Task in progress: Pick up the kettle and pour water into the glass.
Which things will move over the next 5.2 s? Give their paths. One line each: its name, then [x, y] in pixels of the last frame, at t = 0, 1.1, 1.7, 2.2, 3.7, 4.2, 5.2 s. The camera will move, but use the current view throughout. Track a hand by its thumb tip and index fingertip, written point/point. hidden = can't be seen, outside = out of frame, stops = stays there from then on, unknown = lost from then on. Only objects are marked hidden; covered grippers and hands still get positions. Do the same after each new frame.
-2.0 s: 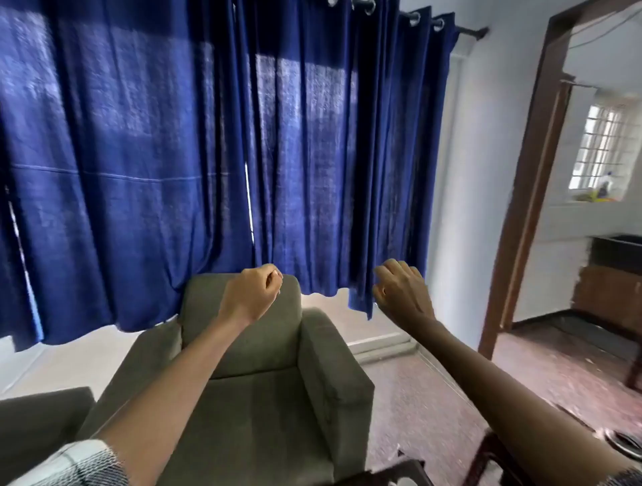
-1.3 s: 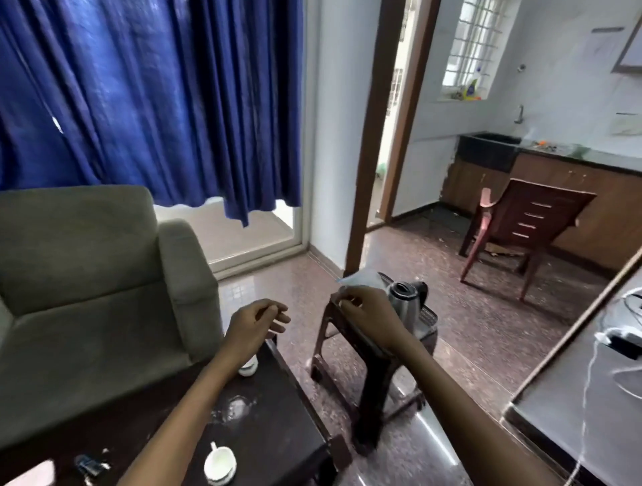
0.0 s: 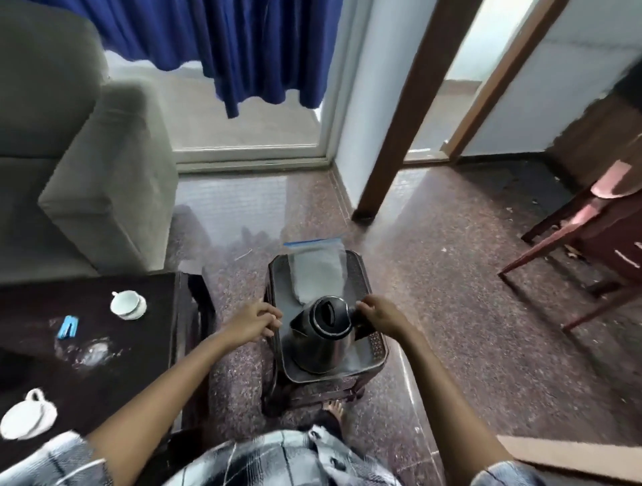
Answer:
steel kettle with black lid and handle: [325, 334] [328, 325] [220, 394] outside outside outside outside
left hand: [270, 315]/[281, 317] [274, 336]/[286, 329] [138, 409]/[163, 380] outside outside outside outside
right hand: [357, 305]/[357, 314] [332, 303]/[356, 298] [220, 363]/[257, 337] outside outside outside outside

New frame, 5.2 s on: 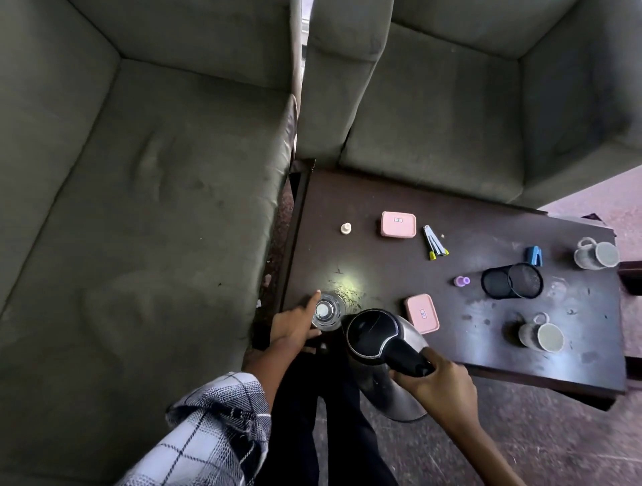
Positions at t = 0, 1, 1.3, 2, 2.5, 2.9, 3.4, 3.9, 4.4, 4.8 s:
steel kettle with black lid and handle: [384, 361] [385, 363] [386, 366] [389, 366] stops
right hand: [389, 371]/[418, 375] [391, 366]/[419, 374] [391, 370]/[420, 378] [393, 370]/[425, 376] stops

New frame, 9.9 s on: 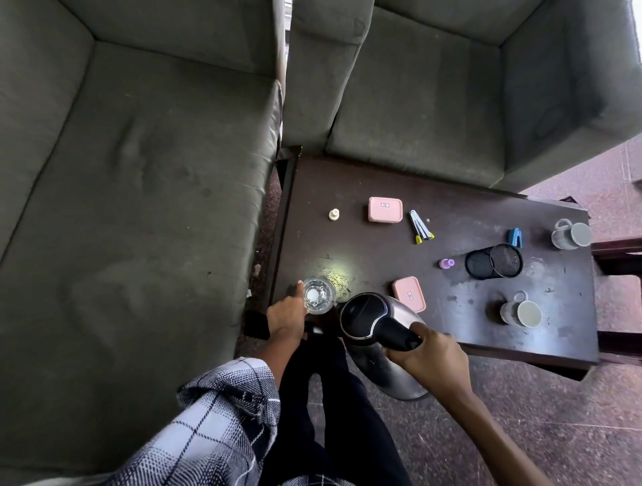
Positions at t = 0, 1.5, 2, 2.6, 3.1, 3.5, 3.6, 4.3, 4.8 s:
right hand: [384, 345]/[411, 348] [378, 336]/[406, 338] [381, 338]/[405, 336] [383, 341]/[407, 338] [380, 340]/[406, 340] stops

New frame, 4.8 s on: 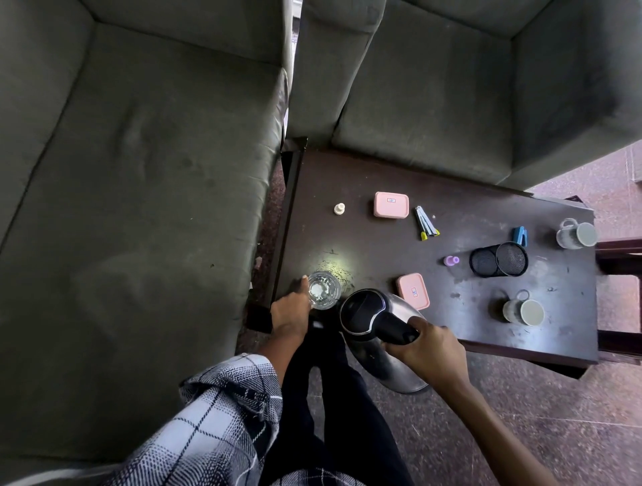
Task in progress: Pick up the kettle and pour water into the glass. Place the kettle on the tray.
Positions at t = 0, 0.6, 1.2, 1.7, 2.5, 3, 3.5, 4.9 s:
steel kettle with black lid and handle: [382, 339] [382, 337] [384, 338] [383, 339] [386, 329] [429, 341] [597, 425] outside
left hand: [300, 300]/[302, 273] [300, 301]/[301, 273] [299, 299]/[301, 272] [298, 301]/[301, 272] [306, 307]/[301, 273] [370, 261]/[374, 269] [525, 328]/[555, 317] outside
right hand: [384, 339]/[408, 338] [385, 338]/[408, 337] [384, 337]/[409, 339] [383, 338]/[409, 340] [400, 348]/[422, 348] [446, 360]/[471, 366] outside outside

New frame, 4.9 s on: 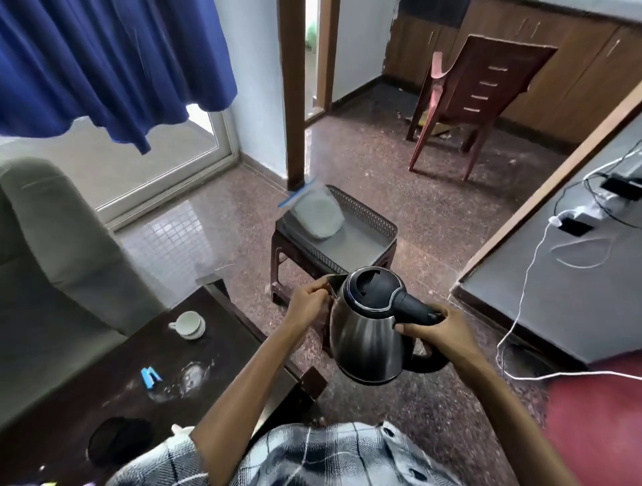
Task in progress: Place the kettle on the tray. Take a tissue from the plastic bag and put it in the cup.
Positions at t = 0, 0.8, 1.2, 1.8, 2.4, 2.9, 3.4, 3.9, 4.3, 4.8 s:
steel kettle with black lid and handle: [370, 325] [369, 203] [365, 209] [364, 216] [363, 217] [363, 217] [363, 217] hidden hidden hidden
clear zip bag of tissues with blue seal: [315, 209] [315, 209] [315, 209] [315, 209] [315, 209] [298, 209] [279, 305] outside outside outside
left hand: [325, 300]/[344, 280] [335, 215]/[341, 201] [351, 220]/[351, 208] [356, 226]/[344, 227] [318, 208]/[318, 209] [302, 213]/[297, 208] [283, 306]/[265, 299] outside outside outside
right hand: [395, 331]/[407, 320] [388, 199]/[393, 192] [383, 201]/[385, 191] [384, 207]/[381, 196] [337, 193]/[333, 191] [310, 181]/[310, 176] [309, 255]/[300, 267] [219, 445]/[211, 466] outside outside

